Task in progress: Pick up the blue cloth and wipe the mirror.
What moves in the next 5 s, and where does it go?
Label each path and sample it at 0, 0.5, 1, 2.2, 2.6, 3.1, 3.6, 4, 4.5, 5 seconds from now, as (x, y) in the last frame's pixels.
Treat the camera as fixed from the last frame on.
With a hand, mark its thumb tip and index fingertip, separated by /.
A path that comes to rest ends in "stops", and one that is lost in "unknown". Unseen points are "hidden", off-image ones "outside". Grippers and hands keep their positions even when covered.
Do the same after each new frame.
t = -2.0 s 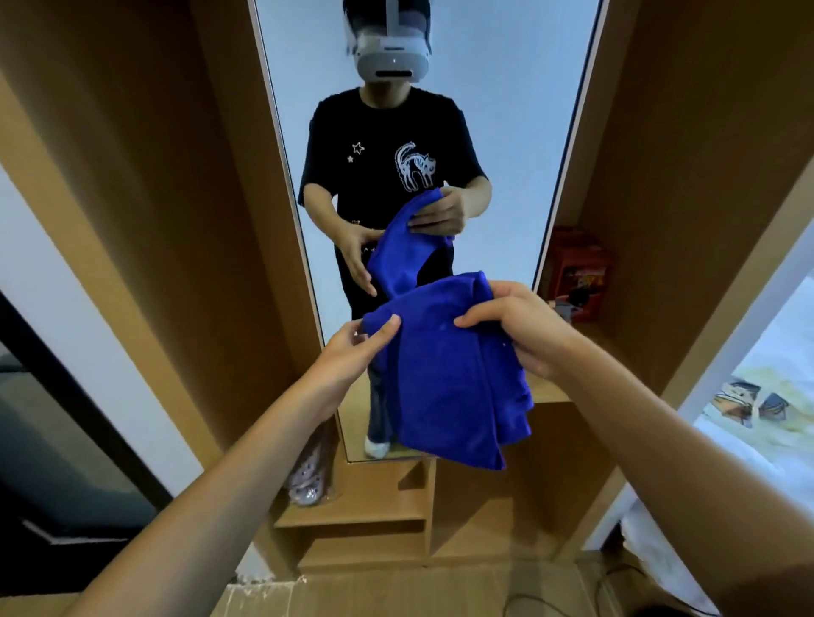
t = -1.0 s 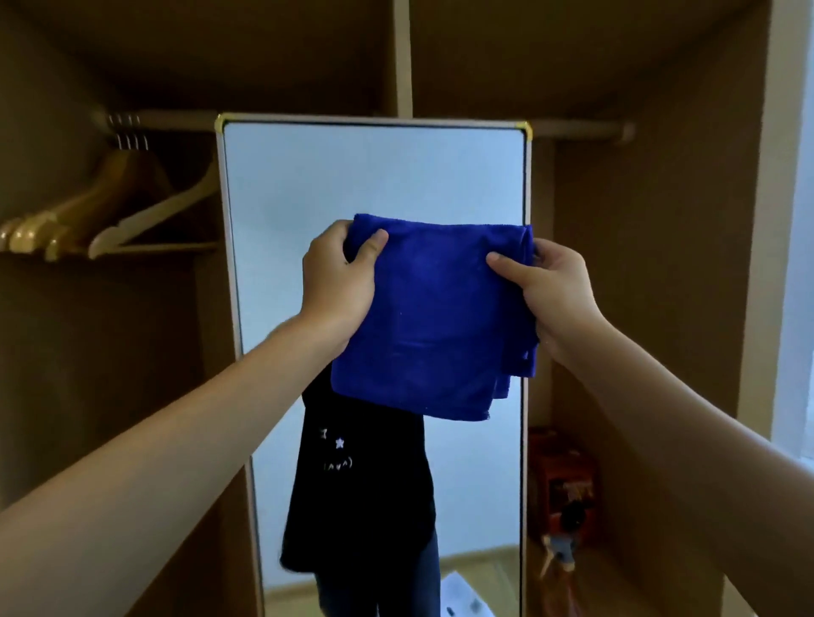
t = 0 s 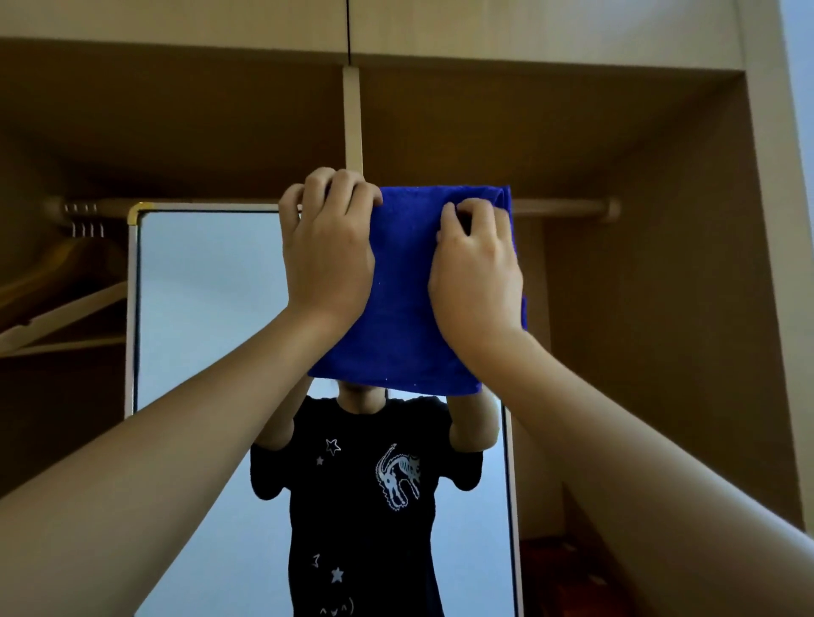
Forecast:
blue cloth: (417, 288) (417, 297) (428, 312) (370, 319) (308, 332) (212, 367) (214, 385) (261, 429) (224, 474) (245, 485)
left hand: (354, 208)/(369, 199) (258, 216)/(255, 182) (245, 198)/(243, 213) (221, 174)/(221, 195) (174, 175)/(186, 217) (169, 167)/(180, 221) (174, 174)/(185, 226) (171, 182)/(192, 212) (156, 230)/(163, 196) (100, 417)/(154, 440)
right hand: (446, 238)/(454, 207) (359, 264)/(407, 202) (375, 272)/(409, 216) (314, 287)/(341, 226) (246, 295)/(280, 233) (145, 338)/(174, 271) (146, 355)/(177, 286) (205, 398)/(236, 331) (164, 456)/(188, 384) (187, 472)/(206, 401)

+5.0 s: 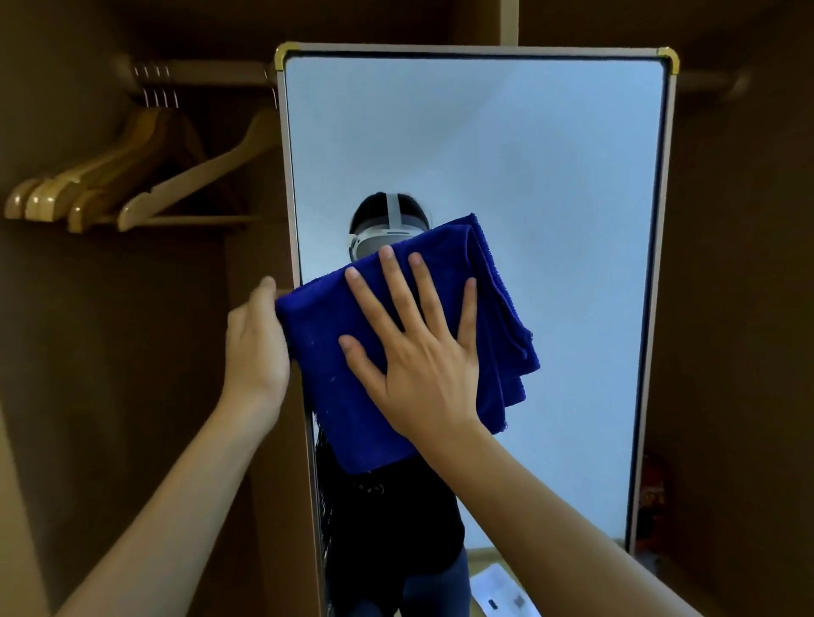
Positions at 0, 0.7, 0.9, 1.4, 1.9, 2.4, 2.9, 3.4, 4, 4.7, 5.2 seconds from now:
blue cloth: (407, 343) (535, 372) (475, 398) (578, 413) (595, 406) (580, 461) (573, 526) (566, 515) (404, 531) (402, 576) (479, 600)
left hand: (263, 278)/(306, 304) (290, 360)/(322, 351) (299, 365)/(331, 356) (304, 390)/(305, 365) (313, 440)/(298, 403) (312, 484)/(316, 458) (316, 504)/(327, 481) (313, 528)/(320, 490) (305, 561)/(341, 550) (299, 576)/(341, 562) outside/(346, 605)
right hand: (352, 331)/(361, 266) (487, 344)/(517, 285) (421, 382)/(445, 319) (528, 388)/(556, 331) (544, 382)/(568, 327) (521, 448)/(537, 388) (516, 514)/(536, 457) (512, 495)/(538, 441) (351, 539)/(362, 480) (351, 578)/(370, 517) (428, 576)/(451, 524)

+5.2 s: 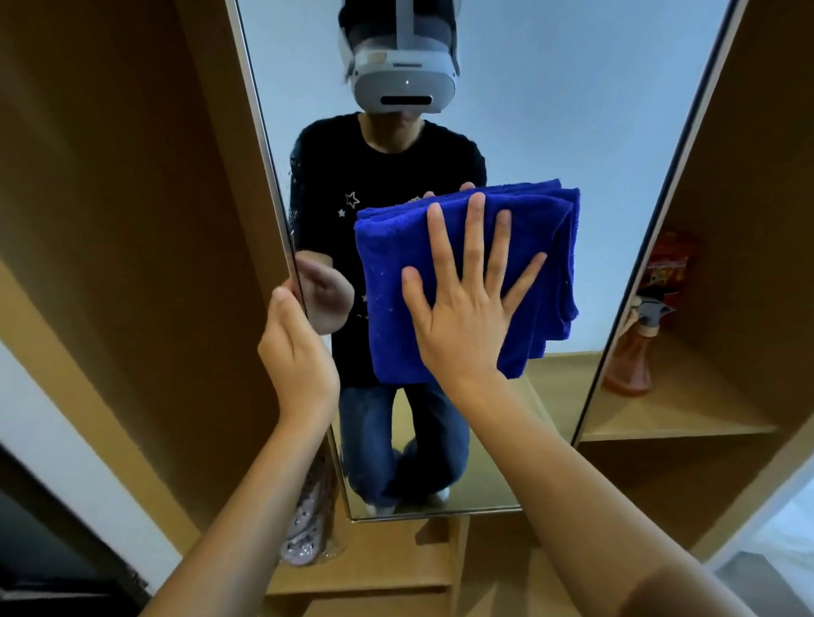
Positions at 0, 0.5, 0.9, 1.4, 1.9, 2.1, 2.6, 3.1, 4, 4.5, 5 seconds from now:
blue cloth: (467, 284) (420, 325) (486, 342) (532, 357) (556, 347) (545, 377) (554, 365) (525, 390) (514, 441) (440, 418) (401, 435)
left hand: (280, 293)/(318, 280) (279, 324)/(330, 326) (301, 362)/(341, 383) (320, 357)/(331, 342) (324, 357)/(327, 335) (324, 360)/(335, 350) (322, 363)/(328, 345) (332, 403)/(312, 367) (341, 437)/(315, 407) (332, 451)/(320, 419) (330, 455)/(345, 433)
right hand: (411, 263)/(440, 205) (366, 318)/(374, 261) (438, 323)/(459, 270) (494, 331)/(525, 283) (523, 319)/(565, 268) (516, 346)/(567, 303) (524, 338)/(567, 292) (489, 366)/(520, 323) (483, 415)/(519, 383) (397, 404)/(421, 366) (357, 424)/(377, 387)

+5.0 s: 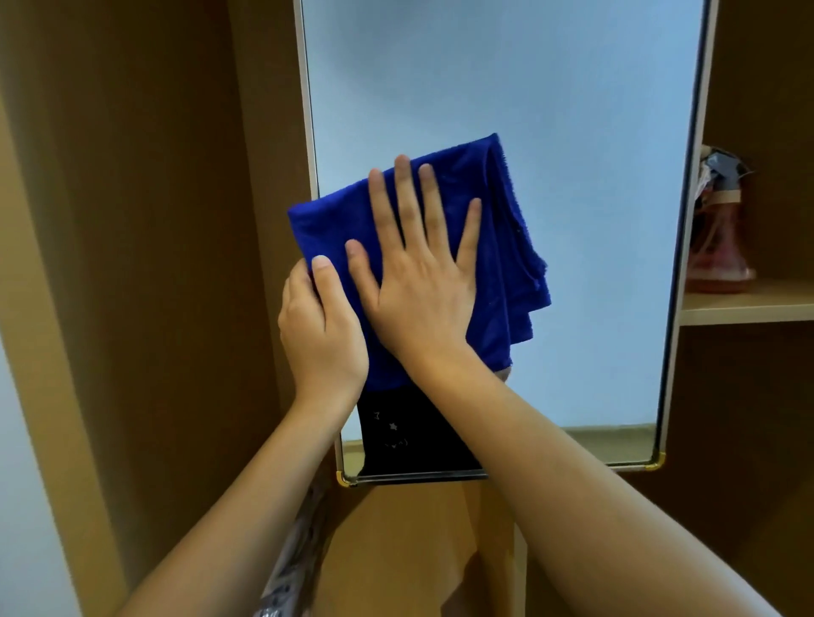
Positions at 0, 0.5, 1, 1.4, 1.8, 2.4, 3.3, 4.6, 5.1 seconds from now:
blue cloth: (420, 270) (446, 363) (551, 333) (625, 367) (591, 413) (419, 416) (599, 421) (607, 415) (674, 45)
left hand: (316, 259)/(341, 267) (299, 261)/(337, 271) (318, 301)/(324, 284) (327, 363)/(326, 339) (325, 377)/(324, 350) (314, 376)/(353, 376) (374, 392)/(342, 364) (546, 375)/(540, 357) (563, 34)/(556, 20)
right hand: (359, 240)/(388, 169) (385, 341)/(405, 277) (493, 307)/(521, 244) (571, 338)/(606, 279) (544, 378)/(584, 326) (365, 390)/(395, 337) (549, 392)/(587, 338) (625, 373)/(675, 359) (705, 29)/outside

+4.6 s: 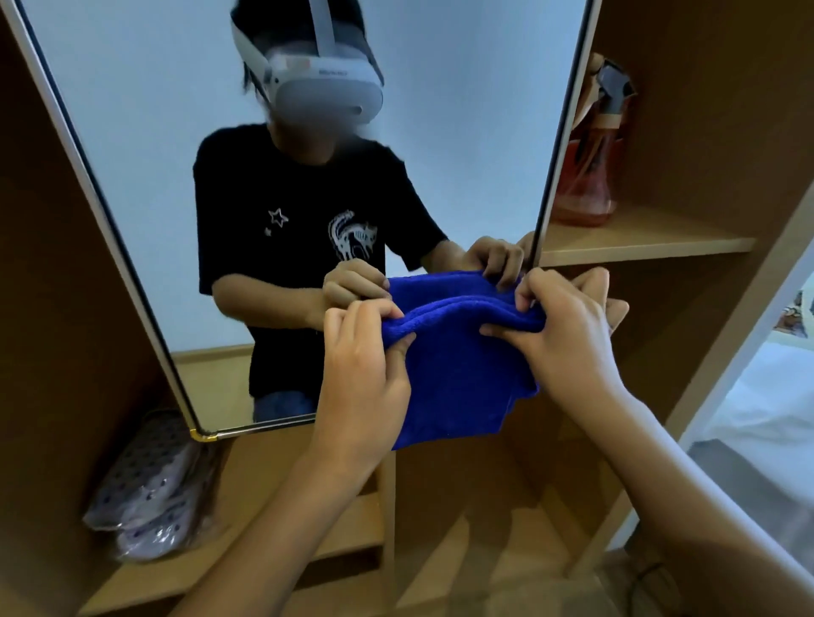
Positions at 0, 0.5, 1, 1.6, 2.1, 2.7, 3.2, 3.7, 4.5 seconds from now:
blue cloth: (455, 369) outside hidden hidden hidden hidden hidden hidden hidden
left hand: (404, 332)/(399, 314) outside unknown
right hand: (480, 324)/(522, 314) outside unknown

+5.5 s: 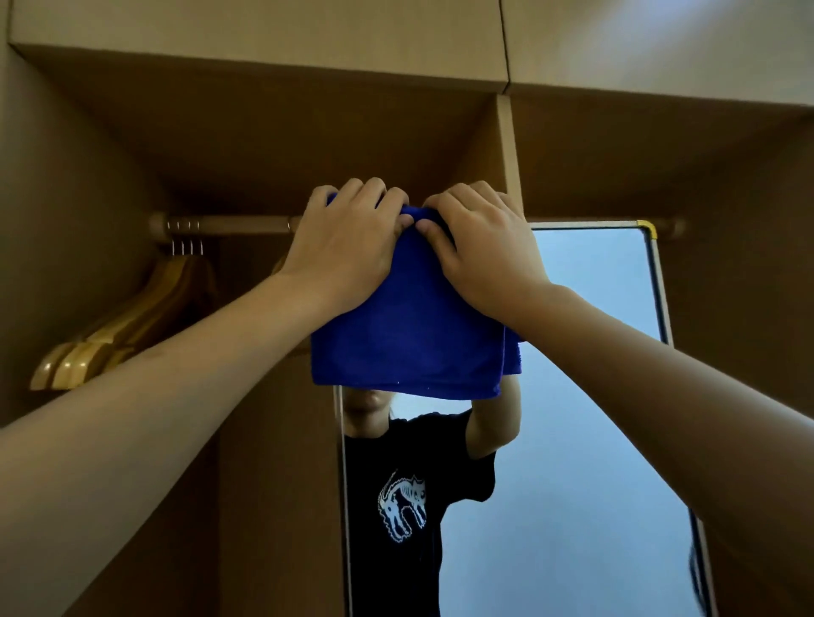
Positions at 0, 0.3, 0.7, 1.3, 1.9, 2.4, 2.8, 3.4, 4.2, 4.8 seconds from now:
blue cloth: (415, 303) (377, 305) (370, 311) (353, 348) (345, 388) (343, 444) (357, 509) (346, 580) outside outside
left hand: (403, 211)/(395, 207) (358, 214)/(357, 205) (347, 217)/(345, 209) (320, 254)/(296, 245) (327, 341)/(298, 290) (347, 397)/(324, 341) (407, 492)/(314, 401) (381, 548)/(324, 470) outside/(346, 614) outside
right hand: (423, 216)/(427, 207) (376, 219)/(384, 207) (368, 224)/(376, 213) (337, 266)/(362, 238) (314, 279)/(314, 249) (318, 280)/(333, 264) (311, 291)/(333, 263) (322, 401)/(341, 374) (320, 553)/(338, 506) outside/(320, 557)

